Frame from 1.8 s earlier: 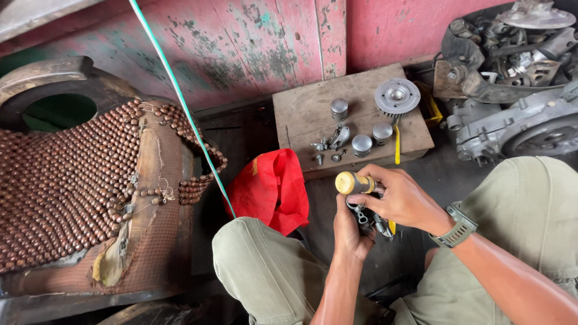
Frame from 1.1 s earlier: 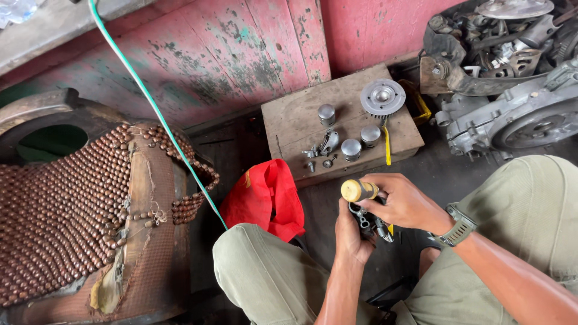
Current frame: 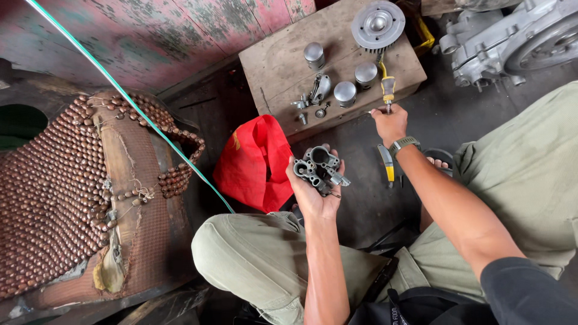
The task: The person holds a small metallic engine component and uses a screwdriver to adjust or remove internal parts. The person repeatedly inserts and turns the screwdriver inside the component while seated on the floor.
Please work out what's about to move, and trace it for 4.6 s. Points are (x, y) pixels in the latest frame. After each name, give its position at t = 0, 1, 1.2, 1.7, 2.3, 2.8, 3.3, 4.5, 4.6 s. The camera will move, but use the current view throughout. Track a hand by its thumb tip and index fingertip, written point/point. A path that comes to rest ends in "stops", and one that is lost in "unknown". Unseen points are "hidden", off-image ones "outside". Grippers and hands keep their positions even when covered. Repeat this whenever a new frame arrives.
grey metal carburetor body: (320, 170) (323, 170) (320, 169) (329, 171) (336, 180) (340, 182) (340, 169) stops
yellow and grey screwdriver: (388, 93) (392, 52) (374, 42) (339, 141) (342, 166) (345, 168) (386, 114) (362, 141) (361, 143)
left hand: (290, 156)/(310, 152) (295, 155)/(313, 149) (291, 154)/(309, 147) (298, 153)/(320, 149) (305, 152)/(331, 150) (309, 152)/(334, 153) (307, 153)/(331, 148) stops
right hand: (373, 110)/(377, 110) (383, 62)/(380, 58) (362, 60)/(353, 45) (334, 149)/(335, 139) (339, 174)/(334, 168) (339, 175)/(333, 169) (373, 137)/(357, 124) (339, 167)/(335, 150) (339, 168)/(335, 152)

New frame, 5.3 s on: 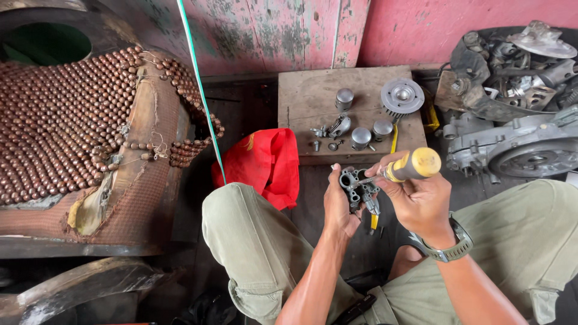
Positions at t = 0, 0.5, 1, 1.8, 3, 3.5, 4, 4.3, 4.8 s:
yellow and grey screwdriver: (399, 170) (400, 170) (392, 174) (414, 175) (401, 162) (396, 161) (391, 169) (397, 160) (393, 162)
right hand: (377, 177)/(380, 171) (372, 182)/(378, 174) (371, 180)/(373, 181) (367, 182)/(374, 176) (374, 178)/(372, 174) (367, 179)/(364, 170) (369, 179)/(372, 176) (373, 176)/(365, 173) (365, 180)/(366, 176)

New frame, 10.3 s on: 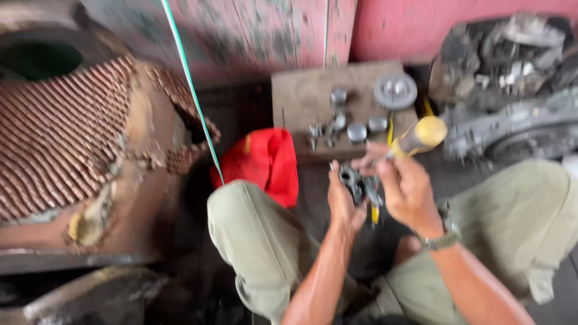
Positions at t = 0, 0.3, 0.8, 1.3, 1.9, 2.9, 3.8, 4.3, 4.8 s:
grey metal carburetor body: (359, 185) (355, 179) (347, 177) (348, 177) (347, 176) (326, 174) (334, 179) stops
yellow and grey screwdriver: (406, 144) (419, 134) (383, 161) (378, 161) (368, 163) (437, 110) (397, 128) (398, 129) (401, 131)
left hand: (337, 160)/(352, 165) (330, 160)/(343, 162) (331, 160)/(341, 161) (333, 160)/(343, 162) (333, 161)/(341, 164) (298, 161)/(312, 159) (306, 164)/(321, 162) stops
right hand: (382, 162)/(367, 147) (400, 158)/(387, 153) (351, 173)/(370, 174) (354, 176)/(368, 175) (350, 180)/(366, 174) (400, 126)/(414, 127) (379, 142)/(382, 144) (387, 140)/(384, 143) (384, 142)/(384, 143)

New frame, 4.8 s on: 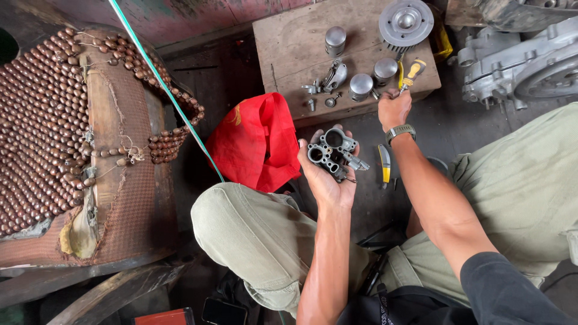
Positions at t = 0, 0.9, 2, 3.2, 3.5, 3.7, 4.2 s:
yellow and grey screwdriver: (410, 78) (362, 111) (349, 133) (352, 129) (348, 131) (351, 129) (348, 131)
left hand: (300, 141)/(320, 133) (309, 134)/(328, 127) (323, 129)/(336, 135) (323, 128)/(334, 135) (324, 131)/(334, 138) (322, 127)/(333, 135) (323, 130)/(333, 140)
right hand: (391, 93)/(390, 94) (360, 123)/(366, 132) (351, 146)/(368, 147) (351, 146)/(373, 145) (349, 144)/(373, 148) (348, 147)/(373, 145) (348, 147)/(368, 145)

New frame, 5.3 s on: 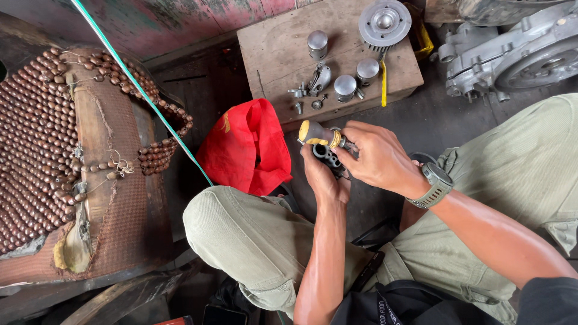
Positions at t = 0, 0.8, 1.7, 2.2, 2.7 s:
grey metal carburetor body: (328, 156) (327, 156) (325, 150) (348, 149) (305, 151)
yellow and grey screwdriver: (328, 137) (328, 135) (381, 92) (366, 120) (367, 107)
left hand: (311, 134)/(321, 142) (309, 134)/(320, 138) (297, 139)/(311, 130) (363, 141)/(354, 128) (283, 140)/(290, 131)
right hand: (338, 151)/(355, 152) (338, 147)/(354, 151) (369, 111)/(363, 116) (356, 134)/(350, 138) (356, 117)/(352, 123)

